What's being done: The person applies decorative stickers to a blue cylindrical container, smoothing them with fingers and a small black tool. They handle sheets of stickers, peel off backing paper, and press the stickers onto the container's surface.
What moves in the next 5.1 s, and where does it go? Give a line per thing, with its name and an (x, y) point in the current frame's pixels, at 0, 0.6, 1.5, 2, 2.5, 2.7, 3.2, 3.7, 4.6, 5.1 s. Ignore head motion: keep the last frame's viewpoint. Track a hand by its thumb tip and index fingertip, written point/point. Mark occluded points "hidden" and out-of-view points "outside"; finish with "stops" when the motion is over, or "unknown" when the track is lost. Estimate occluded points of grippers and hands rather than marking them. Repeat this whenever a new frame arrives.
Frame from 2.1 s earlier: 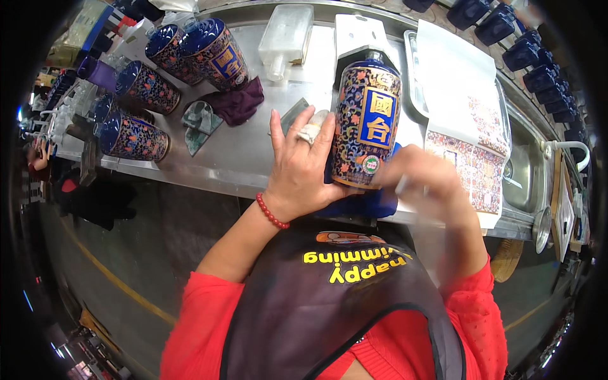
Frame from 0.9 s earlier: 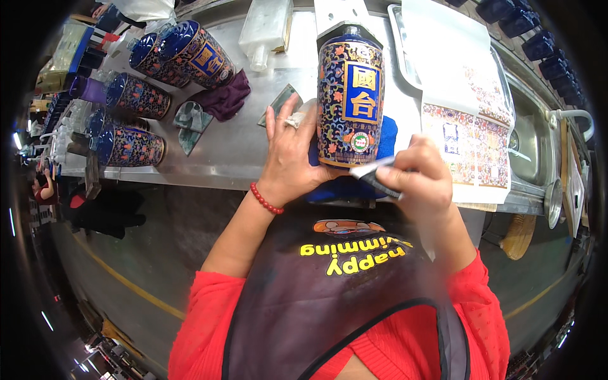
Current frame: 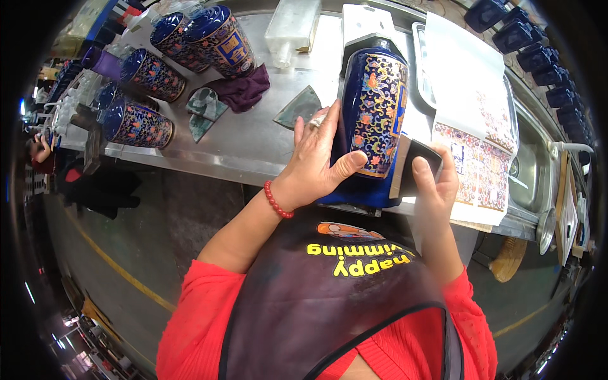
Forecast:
blue ceramic bottle with floral decals: (374, 112) (375, 115) (373, 126) (347, 113) (347, 105) (344, 104) (360, 107) hidden hidden (360, 123)
small black squeegee: (415, 167) (402, 156) (387, 82) hidden hidden hidden (404, 166) stops
left hand: (365, 161)/(333, 102) (360, 185)/(336, 101) (355, 179)/(342, 109) (353, 181)/(325, 108) (342, 167)/(321, 108) (339, 165)/(321, 105) (376, 193)/(353, 99) (506, 127)/(525, 116) (566, 221)/(553, 189) (561, 96)/(543, 74)
right hand: (415, 160)/(418, 147) (407, 146)/(416, 112) (394, 65)/(391, 51) (482, 161)/(474, 140) (396, 157)/(412, 137) (396, 158)/(412, 140) (527, 254)/(532, 249) (564, 234)/(570, 229) (563, 238)/(565, 234) (566, 181)/(579, 157)

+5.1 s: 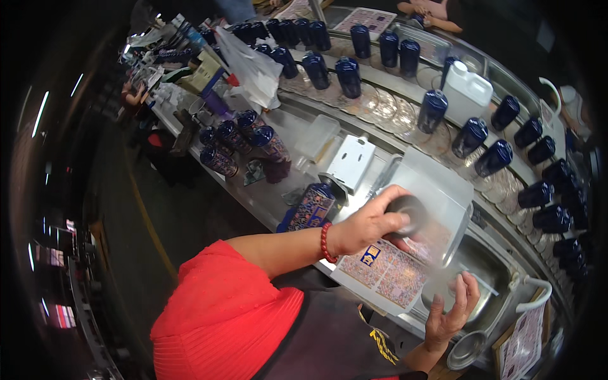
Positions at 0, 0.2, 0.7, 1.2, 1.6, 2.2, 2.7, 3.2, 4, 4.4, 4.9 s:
roll of black tape: (406, 215) (226, 96) (198, 57) hidden hidden hidden hidden hidden hidden hidden hidden
bunch of floral decal sheets: (523, 344) (523, 344) (523, 344) (523, 344) (523, 344) (533, 336) (532, 328) (536, 325) (537, 322) (537, 323) hidden
left hand: (406, 218)/(415, 203) (234, 94)/(240, 90) (197, 53)/(191, 61) (183, 59)/(181, 63) (242, 112)/(239, 111) (403, 258)/(407, 258) (407, 273)/(414, 274) (407, 277)/(415, 277) (412, 282)/(419, 283) (414, 284)/(421, 284) (443, 321)/(447, 321)
right hand: (439, 293)/(458, 276) (398, 238)/(400, 211) (361, 208)/(358, 184) (454, 290)/(461, 280) (509, 333)/(518, 333) (524, 329)/(521, 335) (512, 317)/(523, 309) (517, 316)/(521, 313) (522, 313)/(528, 309) (520, 314)/(524, 312) (544, 349)/(547, 343)

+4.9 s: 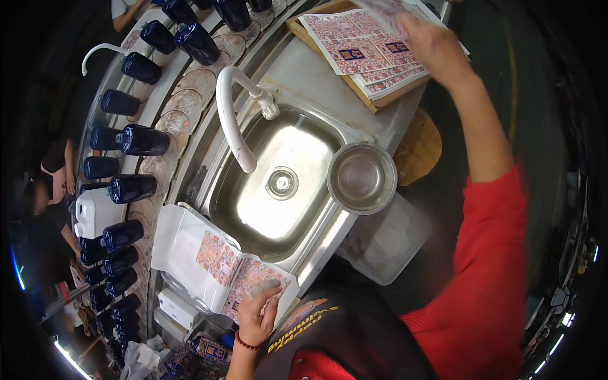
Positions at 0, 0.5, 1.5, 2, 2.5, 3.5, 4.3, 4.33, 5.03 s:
bunch of floral decal sheets: (394, 11) (437, 101) (439, 166) (437, 179) (428, 284) (309, 354) (256, 273) (256, 272) (250, 270)
left hand: (275, 299)/(278, 290) (338, 105)/(354, 109) (363, 166)/(367, 154) (357, 195)/(363, 178) (320, 295)/(340, 253) outside/(316, 371) (223, 347)/(228, 332) stops
right hand: (412, 32)/(402, 22) (393, 165)/(392, 148) (501, 146)/(492, 139) (480, 159)/(479, 144) (530, 256)/(531, 229) (350, 378)/(356, 372) (290, 268)/(296, 253) (289, 267)/(296, 252) (274, 259)/(278, 256)

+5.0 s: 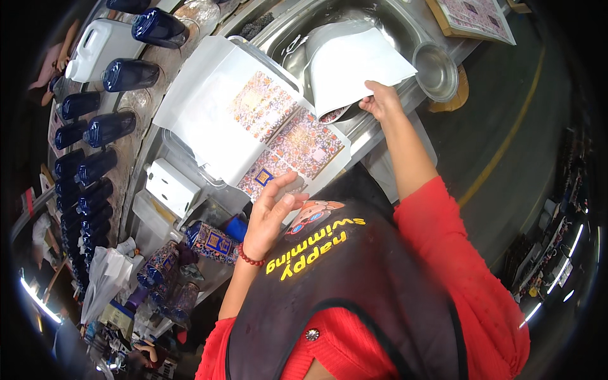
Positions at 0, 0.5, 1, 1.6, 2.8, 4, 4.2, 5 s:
small black squeegee: hidden hidden hidden hidden hidden (261, 205) (257, 202) (267, 185)
bunch of floral decal sheets: (353, 66) (362, 71) (361, 65) (362, 61) (345, 49) (332, 83) stops
left hand: (290, 196)/(293, 176) (276, 208)/(278, 187) (267, 220)/(268, 200) (261, 228)/(260, 209) (255, 236)/(250, 214) (231, 283)/(222, 275) (242, 274)/(229, 269) (255, 257)/(227, 251)
right hand: (363, 80)/(362, 86) (368, 88)/(365, 90) (371, 86)/(367, 85) (361, 81)/(361, 84) (351, 83)/(348, 68) (261, 179)/(244, 174) (267, 203)/(249, 193) (267, 181)/(256, 169)

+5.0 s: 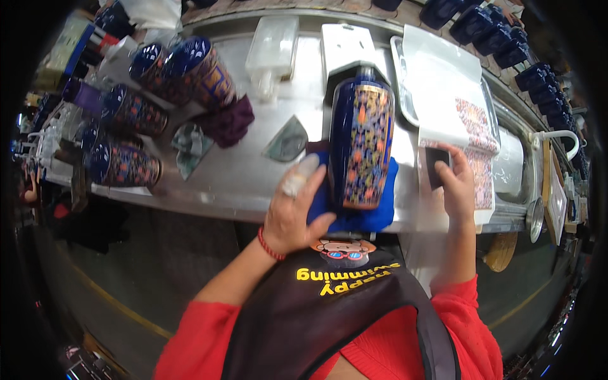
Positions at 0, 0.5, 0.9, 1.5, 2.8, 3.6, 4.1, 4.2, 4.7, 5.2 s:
blue ceramic bottle with floral decals: (362, 141) (358, 135) (353, 143) (344, 144) (338, 146) (340, 149) (361, 143) (363, 144) (362, 144) (417, 158)
small black squeegee: (436, 167) (489, 193) (498, 173) (505, 156) hidden hidden hidden hidden hidden hidden
single floral decal: (474, 123) (474, 123) (474, 123) (474, 123) (473, 116) (485, 114) (454, 96) (445, 98) (475, 94) (489, 167)
left hand: (332, 214)/(322, 168) (348, 195)/(316, 137) (337, 205)/(299, 145) (331, 212)/(287, 150) (329, 218)/(288, 155) (333, 216)/(294, 155) (352, 209)/(323, 145) (353, 210)/(330, 146) (355, 207)/(338, 137) (437, 203)/(438, 72)
right hand: (437, 165)/(437, 146) (495, 181)/(495, 169) (490, 135)/(478, 119) (502, 138)/(498, 128) (486, 116)/(481, 106) (487, 100)/(489, 97) (469, 84)/(472, 89) (463, 96)/(468, 97) (486, 75)/(490, 75) (512, 133)/(527, 132)

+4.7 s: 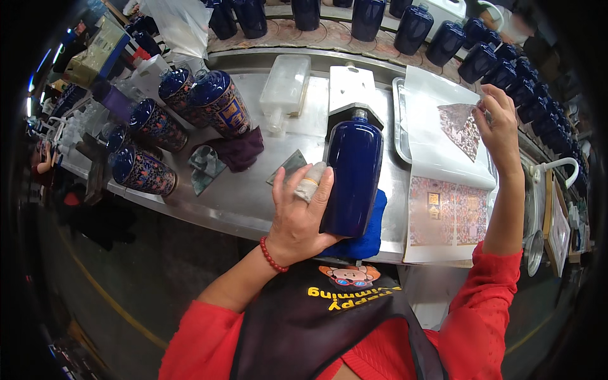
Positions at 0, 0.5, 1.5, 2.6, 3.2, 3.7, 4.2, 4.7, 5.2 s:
blue ceramic bottle with floral decals: (351, 177) (374, 189) (374, 189) (336, 174) (341, 180) (334, 173) (340, 174) (342, 174) (338, 170)
single floral decal: (461, 129) (426, 189) (358, 182) (355, 177) (351, 180) (337, 163) (336, 175) (336, 156) hidden
left hand: (344, 233)/(328, 170) (400, 229)/(389, 116) (351, 139)/(338, 138) (346, 198)/(339, 141) (345, 215)/(339, 143) (344, 233)/(321, 175) (351, 241)/(324, 172) (360, 235)/(355, 183) (361, 176)/(356, 129)
right hand: (478, 108)/(482, 108) (470, 163)/(483, 160) (395, 154)/(397, 163) (397, 155)/(405, 127) (360, 211)/(370, 168) (398, 191)/(418, 153) (362, 205)/(374, 157) (357, 207)/(365, 160) (362, 192)/(381, 147)

